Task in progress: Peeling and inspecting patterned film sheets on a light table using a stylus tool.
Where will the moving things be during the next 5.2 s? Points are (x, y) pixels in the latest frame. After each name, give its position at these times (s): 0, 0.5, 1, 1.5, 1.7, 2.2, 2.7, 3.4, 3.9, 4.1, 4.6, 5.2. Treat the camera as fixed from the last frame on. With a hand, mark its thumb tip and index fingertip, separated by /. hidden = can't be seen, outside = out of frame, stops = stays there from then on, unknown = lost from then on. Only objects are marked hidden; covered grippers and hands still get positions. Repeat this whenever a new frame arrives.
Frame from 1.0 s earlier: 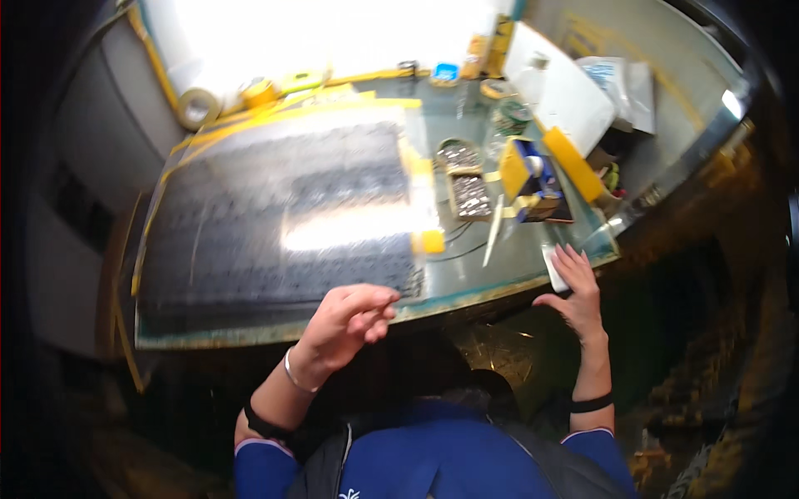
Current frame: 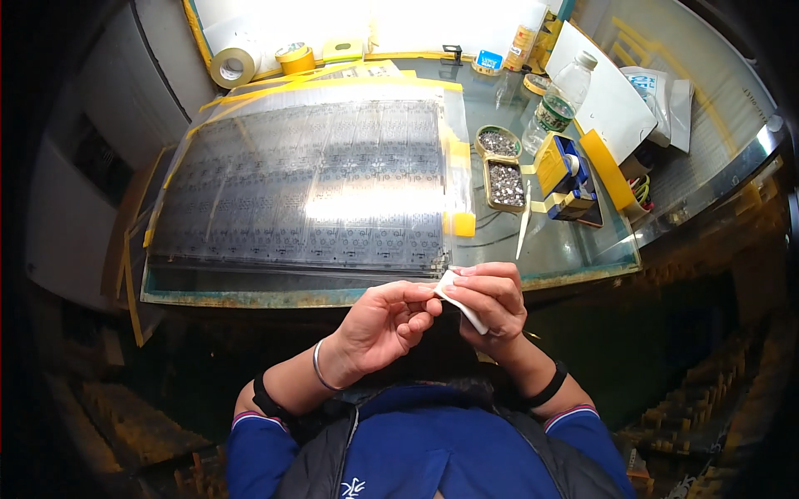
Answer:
folded white tissue: (457, 297) (502, 262) (445, 291) (527, 256) (567, 246) (556, 241) stops
left hand: (421, 286)/(431, 291) (414, 284)/(442, 280) (418, 293)/(433, 300) (411, 297)/(444, 287) (410, 295)/(443, 288) (448, 202)/(444, 209) (501, 178)/(496, 175) (491, 174)/(491, 168) (491, 171)/(496, 169) (490, 163)/(494, 172) (495, 167)/(492, 165) (506, 181)/(497, 179)
right hand: (454, 301)/(447, 283) (486, 264)/(489, 244) (455, 303)/(439, 281) (511, 250)/(513, 232) (554, 236)/(559, 217) (550, 229)/(569, 211) (555, 228)/(568, 213) (557, 227)/(565, 216) stops

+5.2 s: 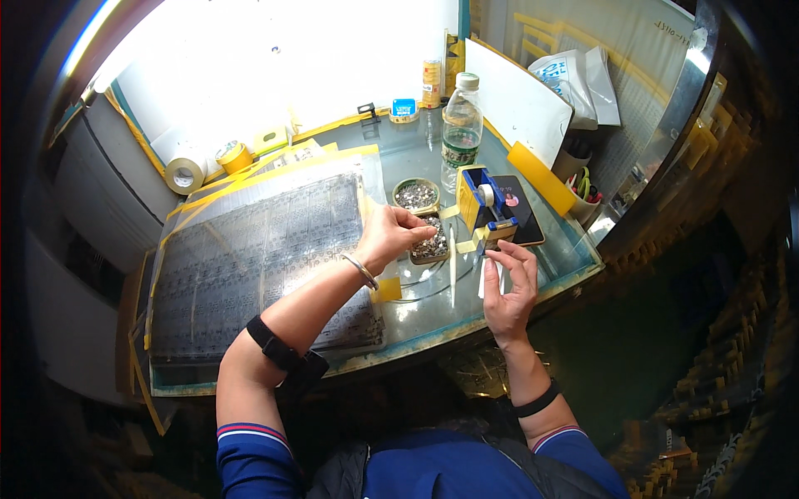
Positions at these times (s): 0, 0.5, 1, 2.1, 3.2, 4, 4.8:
white stylus tool: (452, 264) (452, 264) (452, 259) (431, 297) (429, 302) (413, 314) (405, 303)
transparent patterned film sheet: (257, 259) (257, 259) (257, 259) (257, 259) (261, 281) (263, 276) (246, 272)
left hand: (432, 230)/(425, 230) (425, 234)/(427, 226) (441, 309)/(450, 299) (370, 358)/(352, 325) (368, 355)/(356, 335) (337, 320)/(335, 320) (282, 311)/(287, 311)

